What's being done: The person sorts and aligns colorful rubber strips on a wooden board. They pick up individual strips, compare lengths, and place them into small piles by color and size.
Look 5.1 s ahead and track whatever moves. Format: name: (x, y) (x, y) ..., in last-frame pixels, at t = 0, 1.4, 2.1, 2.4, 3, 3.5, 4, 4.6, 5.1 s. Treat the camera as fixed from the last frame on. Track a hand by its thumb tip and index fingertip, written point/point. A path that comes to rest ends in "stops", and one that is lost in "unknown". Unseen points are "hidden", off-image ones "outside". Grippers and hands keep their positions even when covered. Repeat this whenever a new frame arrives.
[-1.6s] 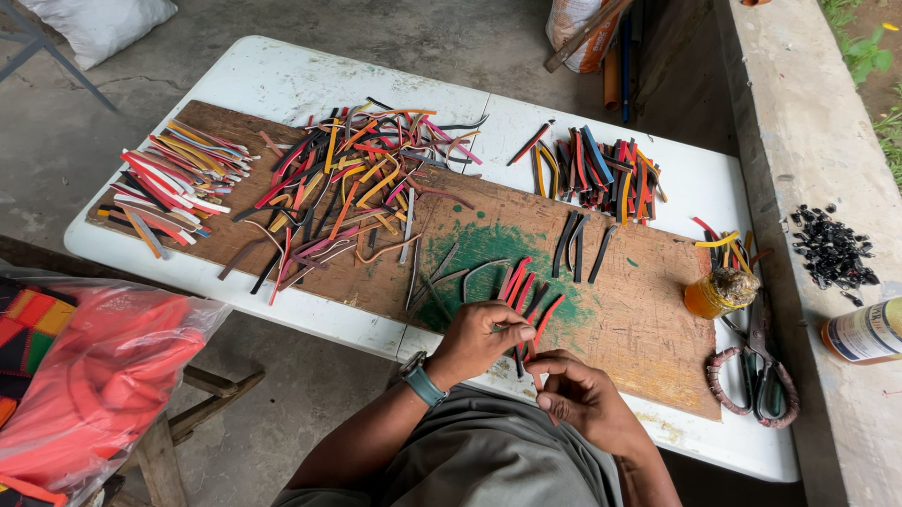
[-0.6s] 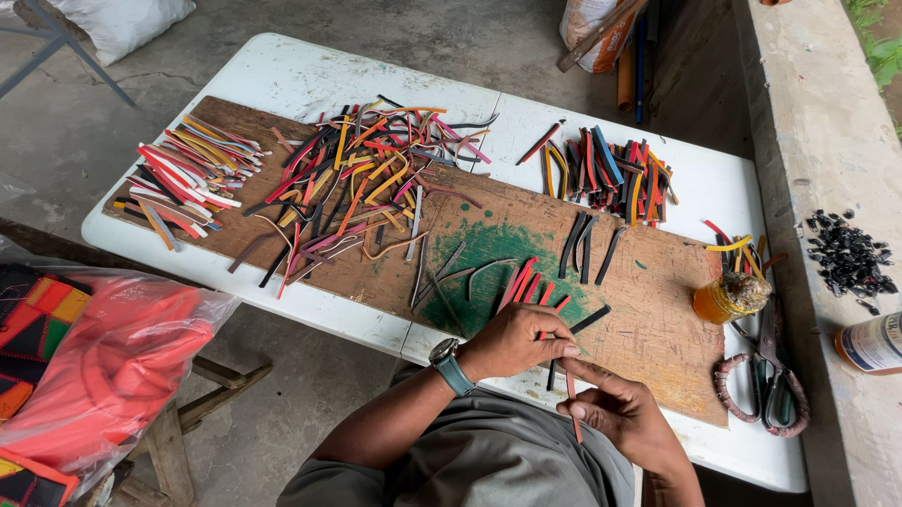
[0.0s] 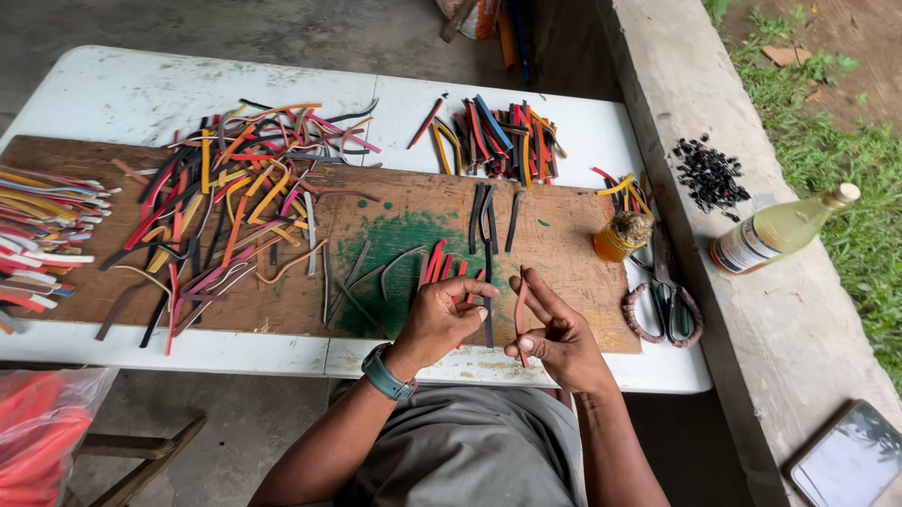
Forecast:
black rubber strip: (489, 293) (483, 298) (486, 311) (489, 317) (413, 260) (383, 242) (373, 245) stops
brown rubber strip: (519, 318) (492, 328) (501, 317) (507, 321) (522, 313) (526, 307) (528, 296) (523, 294) (512, 292)
red rubber strip: (478, 282) (478, 282) (478, 282) (478, 282) (478, 282) (478, 282) (478, 282) (470, 291) (493, 300)
left hand: (484, 312)/(496, 295) (482, 320)/(491, 288) (482, 336)/(496, 300) (489, 341)/(501, 306) (423, 286)/(421, 247) (395, 254)/(389, 217) (479, 302)/(461, 297) (474, 284)/(464, 269) (493, 327)/(504, 280)
right hand: (522, 344)/(532, 277) (495, 351)/(486, 316) (500, 346)/(504, 291) (511, 342)/(504, 289) (532, 337)/(521, 282) (534, 329)/(531, 278) (536, 321)/(533, 284) (535, 312)/(525, 294) (511, 337)/(514, 293)

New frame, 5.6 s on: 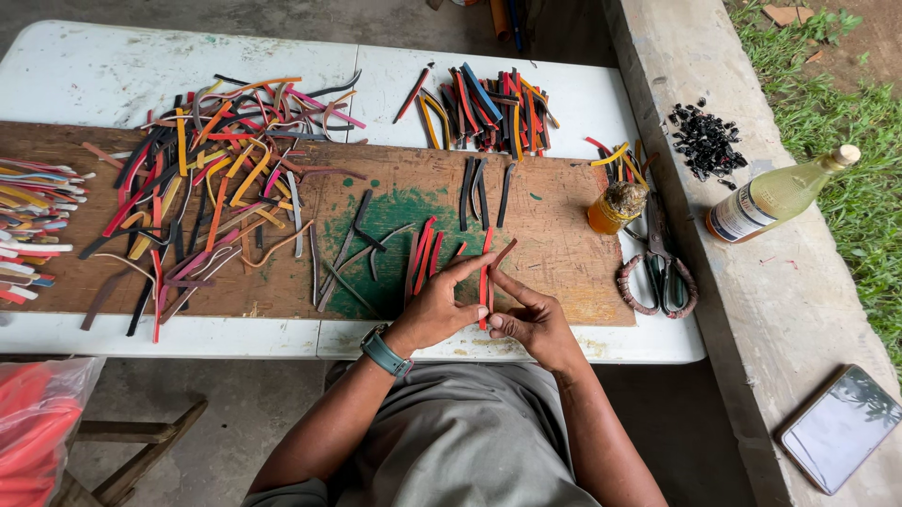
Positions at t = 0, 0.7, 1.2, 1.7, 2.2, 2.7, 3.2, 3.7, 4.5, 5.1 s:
brown rubber strip: (492, 275) (529, 255) (531, 256) (510, 258) (510, 258) (510, 258) (510, 258) (508, 268) (506, 283) (473, 307)
red rubber strip: (483, 280) (439, 265) (455, 301) (448, 274) (449, 266) (421, 264) (441, 277) (465, 300) (431, 289) (440, 317)
left hand: (484, 312)/(495, 254) (481, 312)/(467, 253) (482, 315)/(484, 277) (472, 315)/(459, 256) (468, 308)/(462, 252) (431, 282)/(428, 247) (445, 285)/(448, 267) (485, 294)/(483, 280) (454, 297)/(458, 278) (473, 299)/(474, 295)
right hand: (491, 321)/(494, 272) (520, 290)/(533, 251) (522, 291)/(536, 250) (527, 275)/(532, 256) (500, 306)/(499, 292) (666, 347)/(670, 364) (537, 299)/(544, 283) (497, 300)/(495, 299) (511, 313)/(506, 289) (481, 333)/(473, 315)

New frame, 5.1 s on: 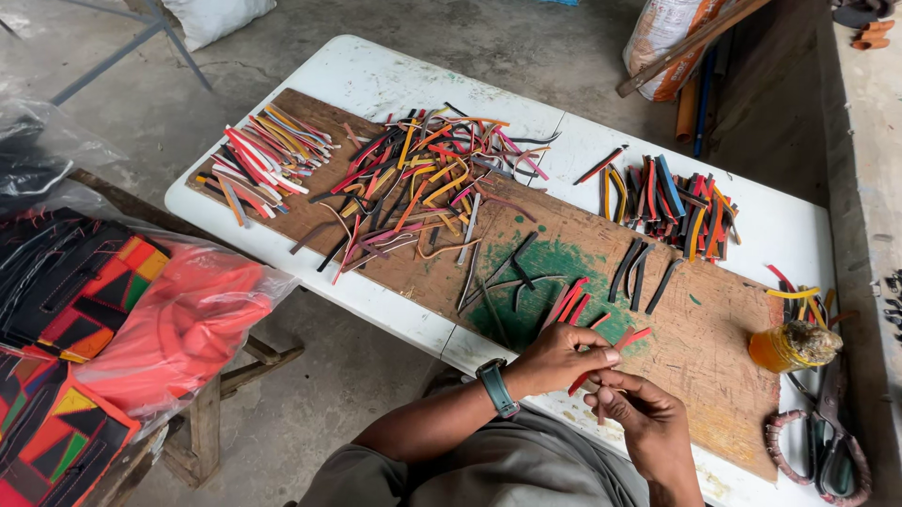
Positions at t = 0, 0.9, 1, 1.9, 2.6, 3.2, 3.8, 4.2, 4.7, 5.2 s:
brown rubber strip: (606, 369) (656, 351) (655, 346) (657, 354) (646, 349) (663, 349) (653, 350) (656, 352) (656, 351) (643, 348)
red rubber strip: (603, 358) (613, 343) (615, 343) (624, 348) (632, 348) (633, 345) (642, 343) (640, 343) (645, 344) (632, 341)
left hand: (616, 360)/(614, 358) (611, 359)/(623, 341) (613, 364)/(628, 341) (613, 367)/(641, 334) (614, 378)/(654, 330) (616, 375)/(654, 328) (622, 380)/(662, 323) (623, 381)/(659, 321) (628, 387)/(661, 326) (619, 371)/(649, 322)
right hand: (604, 397)/(601, 377) (645, 410)/(663, 355) (640, 409)/(660, 352) (656, 387)/(656, 359) (628, 400)/(644, 350) (678, 393)/(659, 361) (636, 396)/(654, 351) (635, 397)/(655, 352) (634, 397)/(654, 354) (626, 392)/(640, 349)

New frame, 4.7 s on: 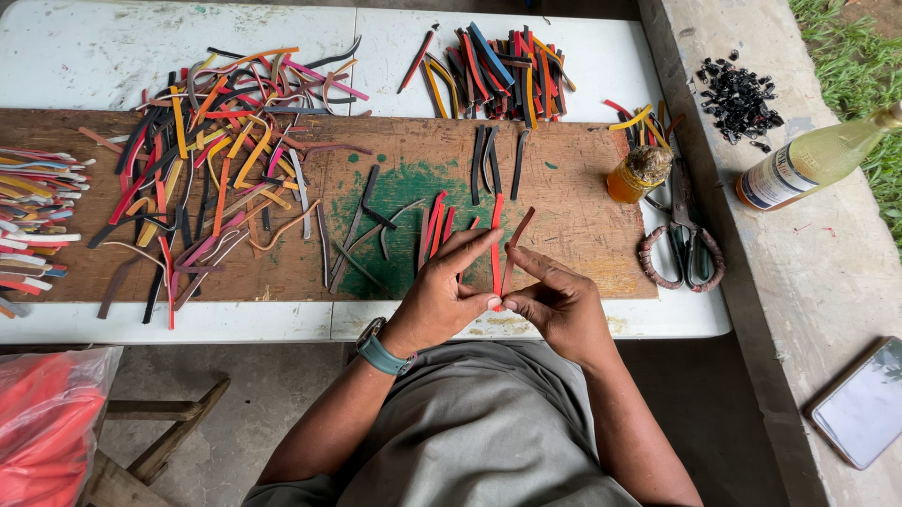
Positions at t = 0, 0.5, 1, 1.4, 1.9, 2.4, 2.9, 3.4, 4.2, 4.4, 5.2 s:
red rubber strip: (495, 251) (481, 253) (482, 251) (490, 252) (491, 256) (494, 263) (494, 270) (491, 273) (493, 281) (492, 284) (486, 289)
left hand: (496, 298)/(501, 226) (482, 287)/(489, 227) (479, 282)/(480, 222) (483, 284)/(497, 231) (488, 273)/(495, 236) (489, 279)/(500, 242) (488, 269)/(493, 245) (484, 271)/(497, 246) (487, 264)/(481, 231) (485, 267)/(480, 233) (479, 265)/(483, 241)
right hand: (509, 302)/(513, 252) (498, 302)/(497, 254) (504, 289)/(508, 250) (501, 295)/(502, 256) (509, 284)/(509, 263) (504, 289)/(504, 267) (508, 274)/(508, 265) (500, 275)/(500, 271) (505, 265)/(518, 242) (504, 267)/(516, 243) (499, 265)/(502, 241)

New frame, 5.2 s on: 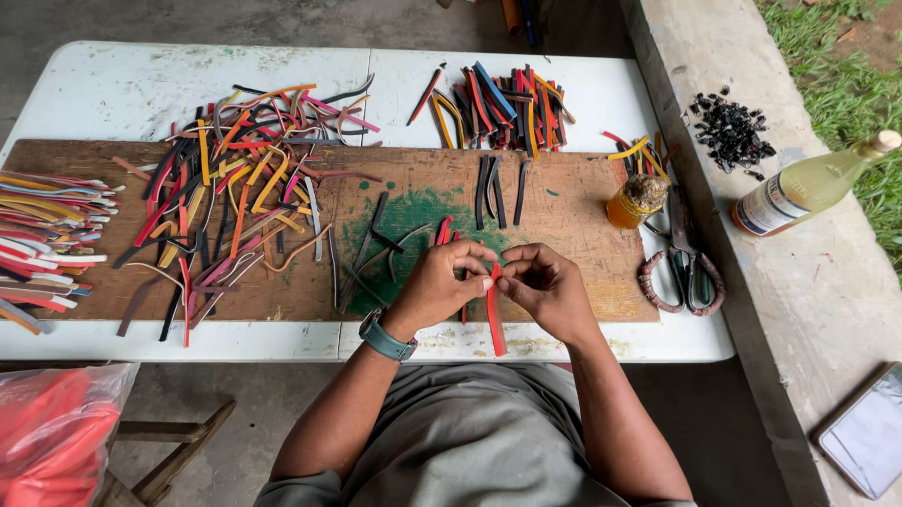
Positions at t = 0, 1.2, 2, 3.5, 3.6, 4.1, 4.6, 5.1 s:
red rubber strip: (492, 307) (501, 310) (532, 297) (455, 114) stops
black rubber strip: (520, 193) (520, 193) (520, 193) (523, 217) (534, 224) (531, 250) (534, 249) (462, 189)
brown rubber strip: (425, 255) (425, 255) (425, 255) (425, 255) (425, 255) (425, 255) (419, 269) (423, 275)
left hand: (486, 284)/(490, 261) (493, 272)/(496, 268) (529, 274)/(527, 260) (364, 248)/(360, 236) (389, 258)/(386, 249) (428, 287)/(419, 286) (418, 278)/(414, 277) (428, 286)/(421, 277)
right hand: (505, 284)/(508, 261) (511, 275)/(511, 269) (535, 259)/(537, 251) (547, 201)/(545, 201) (541, 226)/(538, 223) (532, 282)/(527, 274) (534, 281)/(530, 272) (449, 212)/(451, 210)

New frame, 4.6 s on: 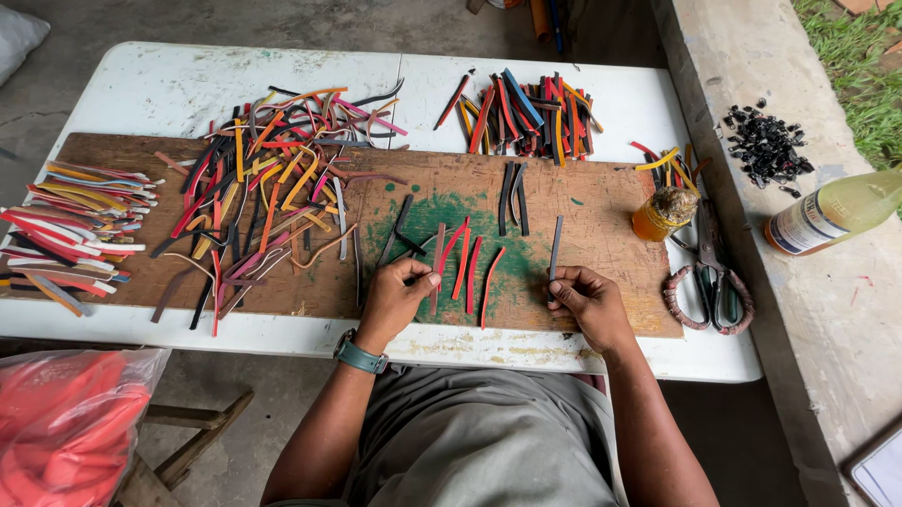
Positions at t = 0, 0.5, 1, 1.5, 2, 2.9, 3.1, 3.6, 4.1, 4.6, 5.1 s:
black rubber strip: (555, 253) (485, 190) (483, 186) (472, 236) (558, 228) (568, 226) (571, 223) (593, 230) stops
brown rubber strip: (437, 268) (446, 273) (380, 246) (453, 243) (490, 280) (528, 268) (528, 268) (527, 284) (540, 255) (530, 264) (536, 260)
red rubber strip: (488, 286) (488, 286) (488, 286) (488, 286) (488, 286) (509, 255) (500, 254) (481, 256) (511, 262) (522, 263) (525, 257)
left hand: (437, 277)/(433, 275) (447, 285)/(441, 276) (381, 237)/(371, 232) (455, 266)/(463, 230) (496, 292)/(498, 257) (488, 282)/(481, 281) (476, 268)/(472, 272) (467, 271)/(460, 252) (502, 290)/(508, 262) (508, 300)/(522, 253) (510, 305)/(523, 244)
right hand: (554, 285)/(550, 277) (472, 212)/(473, 210) (476, 213)/(475, 210) (480, 266)/(475, 250) (555, 258)/(551, 250) (548, 246)/(548, 245) (573, 245)/(579, 237) (556, 293)/(557, 289) (537, 292)/(533, 269) (524, 305)/(526, 263) (528, 311)/(531, 260)

